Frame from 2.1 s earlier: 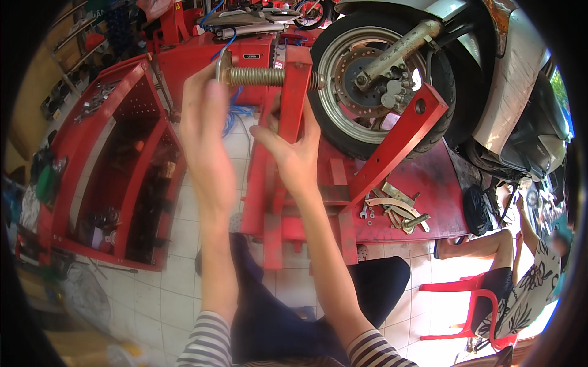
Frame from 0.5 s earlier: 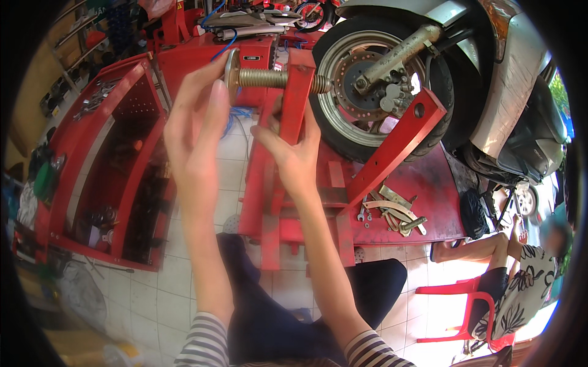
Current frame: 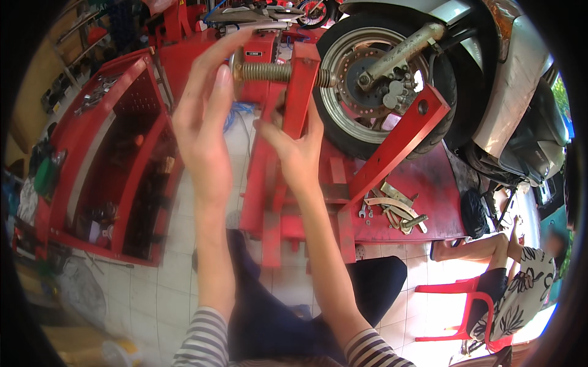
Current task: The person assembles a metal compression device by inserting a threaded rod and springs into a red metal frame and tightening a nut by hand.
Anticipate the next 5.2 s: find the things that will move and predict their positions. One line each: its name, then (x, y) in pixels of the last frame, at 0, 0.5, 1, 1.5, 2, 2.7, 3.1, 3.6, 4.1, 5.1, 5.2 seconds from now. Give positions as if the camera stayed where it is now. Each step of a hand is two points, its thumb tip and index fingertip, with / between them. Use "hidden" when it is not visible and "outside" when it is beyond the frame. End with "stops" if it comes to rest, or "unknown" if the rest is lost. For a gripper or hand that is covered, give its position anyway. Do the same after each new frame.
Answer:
large threaded rod with flat knob: (274, 72) (273, 72) (272, 73) (276, 70) (273, 75) (282, 68) (283, 71) (282, 74) (278, 68) (277, 85) (280, 76)
left hand: (225, 68)/(245, 41) (212, 69)/(235, 47) (181, 81)/(223, 38) (175, 73)/(202, 45) (213, 71)/(215, 43) (193, 77)/(218, 48) (218, 73)/(237, 47) (139, 107)/(191, 31) (207, 74)/(227, 44) (222, 85)/(237, 40) (230, 81)/(233, 51)

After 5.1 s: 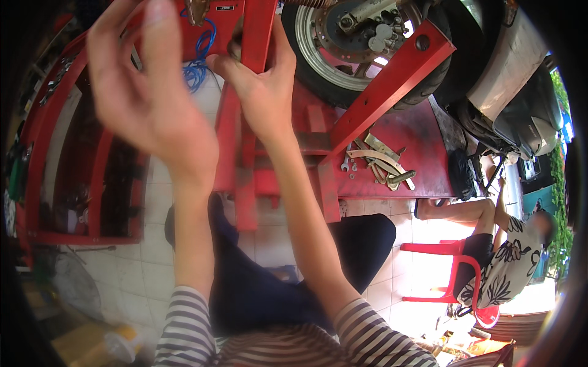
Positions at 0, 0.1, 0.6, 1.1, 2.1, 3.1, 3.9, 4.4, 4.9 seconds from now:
red U-shaped metal frame: (314, 144) (317, 144) (316, 145) (315, 145) (314, 146) (291, 159) (276, 148) stops
large threaded rod with flat knob: (234, 2) (243, 1) outside outside (243, 1) outside (221, 6) (219, 16) (219, 16)
left hand: (157, 6)/outside (177, 9)/outside (100, 53)/outside (96, 35)/outside (131, 12)/outside (274, 39)/(249, 12) (374, 216)/(383, 201) (411, 179)/(407, 168) (388, 165)/(384, 151)
right hand: (219, 58)/(238, 29) (221, 60)/(240, 31) (220, 59)/(240, 31) (217, 61)/(237, 31) (211, 69)/(235, 37) (221, 64)/(257, 13) (406, 186)/(419, 173) (399, 184)/(403, 174) (409, 201)/(398, 162)

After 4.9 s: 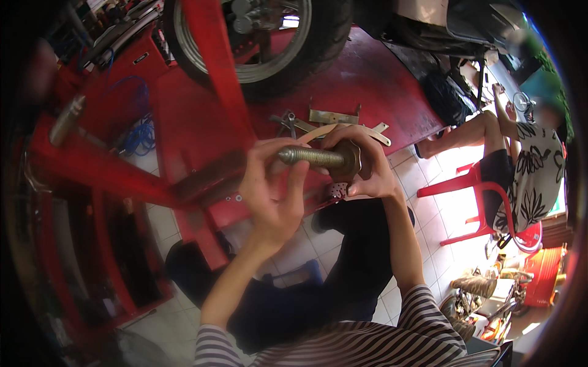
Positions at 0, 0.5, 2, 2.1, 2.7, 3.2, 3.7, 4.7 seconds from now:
red U-shaped metal frame: (210, 183) (203, 188) (208, 184) (210, 181) (214, 174) (210, 166) (214, 173) (213, 178)
large brass-toned threaded rod with flat knob: (323, 159) (315, 18) outside outside outside outside (306, 2) (314, 1)
left hand: (303, 158)/(292, 144) (276, 101)/(234, 71) (253, 107)/(245, 80) (253, 104)/(246, 79) (263, 88)/(259, 71) (251, 83)/(251, 69) (253, 99)/(253, 81) (254, 108)/(253, 87)
right hand: (353, 187)/(327, 140) (362, 9)/(315, 14) outside outside outside outside (328, 23)/outside outside

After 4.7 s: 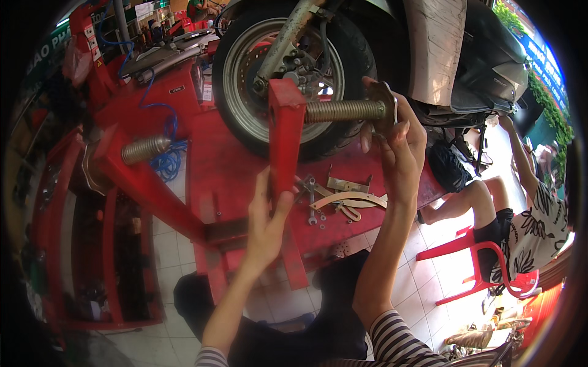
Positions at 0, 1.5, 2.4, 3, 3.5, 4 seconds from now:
red U-shaped metal frame: (234, 231) (255, 247) (256, 247) (255, 249) (248, 249) (245, 249)
large brass-toned threaded rod with flat knob: (352, 111) (344, 112) (342, 117) (342, 121) stops
left hand: (289, 190)/(287, 166) (336, 126)/(312, 90) (335, 122)/(308, 95) (334, 131)/(302, 87) (333, 130)/(304, 90) (336, 132)/(305, 93)
right hand: (396, 120)/(371, 88) (374, 126)/(360, 100) (361, 152)/(357, 97) (354, 160)/(359, 100) (377, 145)/(361, 122) (389, 137)/(361, 122)

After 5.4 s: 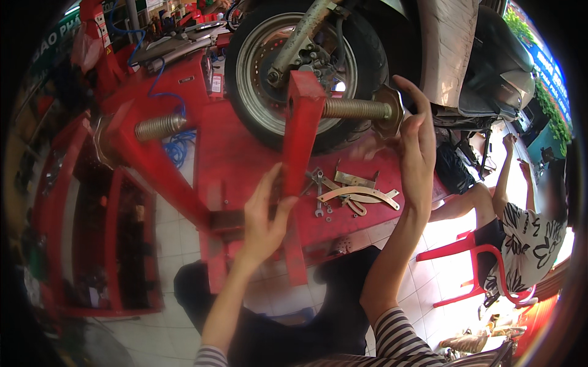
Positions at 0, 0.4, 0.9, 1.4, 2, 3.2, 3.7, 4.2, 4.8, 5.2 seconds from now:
red U-shaped metal frame: (235, 221) (239, 219) (241, 219) (240, 219) (244, 221) (278, 226) (269, 240) (247, 222) (236, 221) (233, 224)
large brass-toned threaded rod with flat knob: (361, 110) (362, 102) (363, 102) (360, 102) (357, 102) (352, 99) (367, 105) (354, 100) (357, 102) (350, 107)
left hand: (295, 195)/(281, 163) (294, 187)/(284, 159) (296, 189)/(284, 161) (295, 187)/(286, 161) (309, 167)/(301, 141) (288, 171)/(279, 148) (279, 182)/(258, 156) (296, 185)/(286, 154) (297, 184)/(287, 154) (294, 189)/(283, 159)
right hand: (411, 121)/(395, 79) (392, 119)/(380, 78) (414, 115)/(396, 72) (409, 106)/(397, 76) (394, 112)/(378, 80) (377, 112)/(380, 75) (386, 118)/(396, 82) (392, 106)/(386, 81) (378, 113)/(382, 79) (383, 121)/(380, 85)

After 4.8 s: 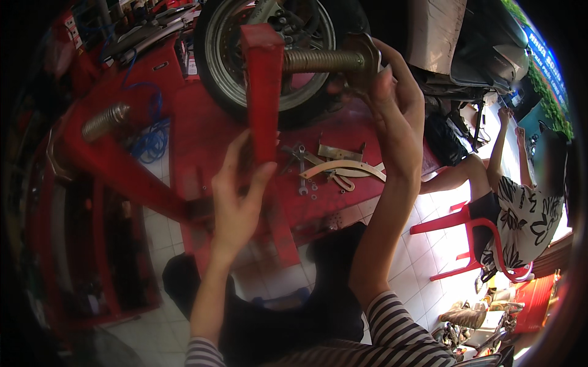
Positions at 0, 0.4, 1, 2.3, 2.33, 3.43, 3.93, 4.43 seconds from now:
red U-shaped metal frame: (208, 209) (205, 213) (201, 227) (203, 228) (203, 229) (219, 279) (223, 254) (224, 257)
large brass-toned threaded rod with flat knob: (331, 61) (323, 68) (306, 79) (302, 97) (302, 100) (387, 251) (432, 195) (424, 183)
left hand: (271, 162)/(257, 130) (268, 168)/(254, 136) (257, 182)/(245, 147) (258, 182)/(246, 152) (258, 182)/(246, 152) (331, 230)/(301, 178) (355, 206)/(344, 172) (355, 207)/(345, 176)
right hand: (357, 71)/(361, 37) (363, 79)/(358, 43) (342, 97)/(352, 59) (346, 109)/(333, 64) (346, 111)/(331, 66) (437, 260)/(427, 176) (455, 239)/(456, 120) (475, 189)/(435, 137)

